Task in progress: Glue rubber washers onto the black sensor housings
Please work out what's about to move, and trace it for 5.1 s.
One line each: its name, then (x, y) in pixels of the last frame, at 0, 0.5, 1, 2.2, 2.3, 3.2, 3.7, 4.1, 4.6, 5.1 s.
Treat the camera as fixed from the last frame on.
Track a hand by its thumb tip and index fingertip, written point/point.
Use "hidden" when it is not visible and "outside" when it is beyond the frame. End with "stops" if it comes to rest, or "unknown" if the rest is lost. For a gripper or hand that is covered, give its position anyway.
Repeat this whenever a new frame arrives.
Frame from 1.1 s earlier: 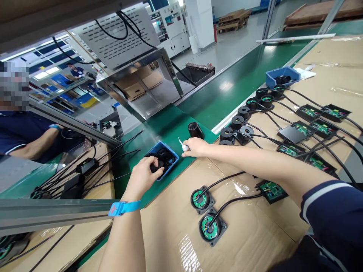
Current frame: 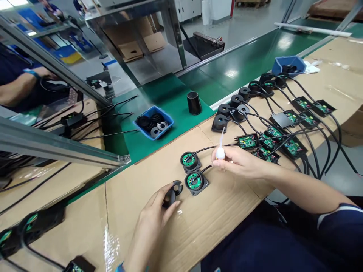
small white glue bottle: (220, 153) (218, 147) (218, 151) (217, 154) (216, 155) (214, 155) (213, 158) stops
black notched rubber washer: (170, 197) (175, 188) (174, 192) (172, 190) stops
black notched rubber washer: (177, 187) (164, 172) stops
black sensor housing with cable: (196, 182) (196, 182) (196, 182) (197, 194) (198, 194) (197, 191) (198, 190) stops
left hand: (176, 197)/(172, 185) (182, 187)/(174, 173) (172, 188)/(172, 185) (197, 197)/(192, 179) (197, 198)/(192, 180) (197, 195)/(192, 177) (197, 197)/(193, 177) (198, 196)/(186, 181) (196, 199)/(173, 187) (196, 198)/(182, 182)
right hand: (212, 163)/(216, 165) (210, 151)/(211, 156) (217, 144)/(215, 148) (212, 164)/(221, 165) (208, 168)/(221, 167) (204, 170)/(216, 163) (200, 174)/(214, 166) (200, 175)/(213, 167) (201, 178)/(212, 168) (201, 178)/(211, 169)

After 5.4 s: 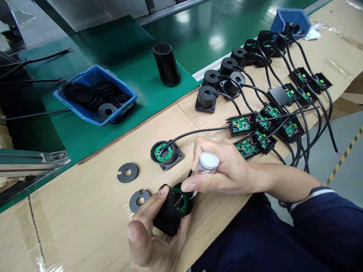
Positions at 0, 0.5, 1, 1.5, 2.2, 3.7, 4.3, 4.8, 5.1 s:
small white glue bottle: (206, 165) (206, 165) (211, 159) (203, 163) (208, 147) (189, 128) (189, 129) (191, 130) (191, 133)
black sensor housing with cable: (176, 206) (176, 206) (178, 208) (180, 210) (182, 211) (186, 208) stops
black sensor housing with cable: (166, 154) (166, 154) (166, 154) (166, 154) (166, 154) (159, 171) (162, 172) (163, 174) (163, 176)
left hand: (178, 204)/(162, 200) (179, 205)/(156, 202) (187, 211)/(124, 198) (189, 214)/(130, 189) (190, 212)/(146, 172) (170, 176)/(157, 166) (169, 176)/(157, 165) (173, 179)/(157, 166) (173, 180)/(161, 168)
right hand: (180, 198)/(197, 173) (177, 193)/(198, 171) (180, 183)/(206, 166) (175, 186)/(202, 168) (182, 157)/(207, 151) (154, 139)/(190, 136) (153, 140)/(193, 137) (157, 141)/(189, 137) (156, 145)/(186, 139)

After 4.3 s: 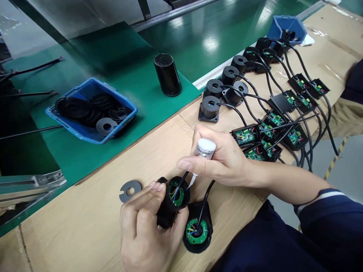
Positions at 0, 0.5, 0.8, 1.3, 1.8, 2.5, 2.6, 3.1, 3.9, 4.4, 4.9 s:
small white glue bottle: (203, 153) (204, 152) (205, 156) (206, 151) (186, 99) (150, 103) stops
black notched rubber washer: hidden hidden hidden hidden hidden (146, 225) (147, 227) (178, 254) (197, 243) (194, 239) (199, 239)
black sensor housing with cable: (197, 230) (197, 230) (197, 230) (197, 230) (197, 230) (197, 230) (197, 230) outside (197, 254) (196, 243) (198, 242)
black sensor housing with cable: (174, 198) (175, 199) (173, 199) (174, 198) (181, 188) stops
left hand: (178, 196)/(167, 188) (183, 199)/(166, 187) (183, 200)/(169, 187) (179, 198)/(175, 184) (185, 194)/(174, 172) (156, 228)/(147, 223) (156, 231)/(149, 225) (205, 234)/(179, 256) (199, 251)/(190, 224) (198, 245)/(195, 220) (199, 250)/(197, 221)
right hand: (169, 173)/(206, 159) (172, 171)/(202, 160) (171, 176)/(199, 163) (176, 165)/(205, 156) (178, 103)/(174, 98) (161, 144)/(160, 128) (193, 198)/(189, 184) (212, 233)/(212, 219) (210, 224)/(211, 215) (210, 224)/(212, 213) (214, 271)/(205, 236)

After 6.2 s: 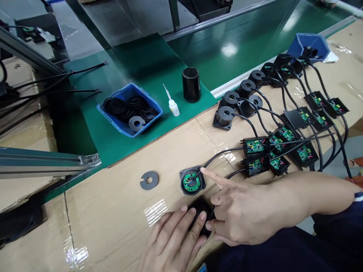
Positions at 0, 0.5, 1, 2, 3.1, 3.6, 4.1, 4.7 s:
black notched rubber washer: (149, 180) (149, 180) (149, 180) (149, 181) (193, 189) (196, 188) stops
left hand: (199, 234)/(203, 218) (189, 211)/(196, 195) (194, 195)/(195, 184) (156, 178)/(136, 180) (193, 197)/(196, 178) (198, 203)/(200, 182) (197, 198)/(198, 180) (192, 194)/(198, 189)

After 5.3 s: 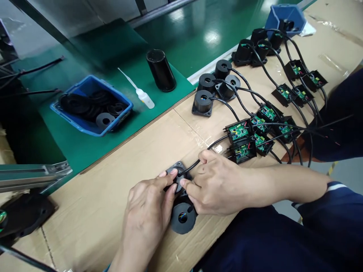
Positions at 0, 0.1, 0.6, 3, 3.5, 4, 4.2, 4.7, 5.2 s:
black notched rubber washer: (178, 184) (179, 183) (171, 180) hidden hidden (173, 183) (173, 181) stops

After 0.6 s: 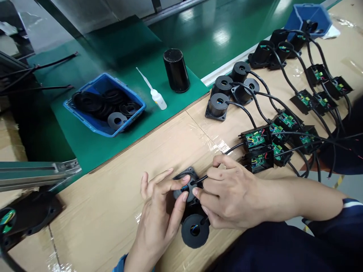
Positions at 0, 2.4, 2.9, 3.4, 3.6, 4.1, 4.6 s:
right hand: (201, 202)/(203, 195) (207, 197)/(200, 194) (201, 201)/(198, 195) (203, 202)/(202, 197) (204, 201)/(202, 195) (209, 206)/(201, 194) (209, 205)/(201, 194)

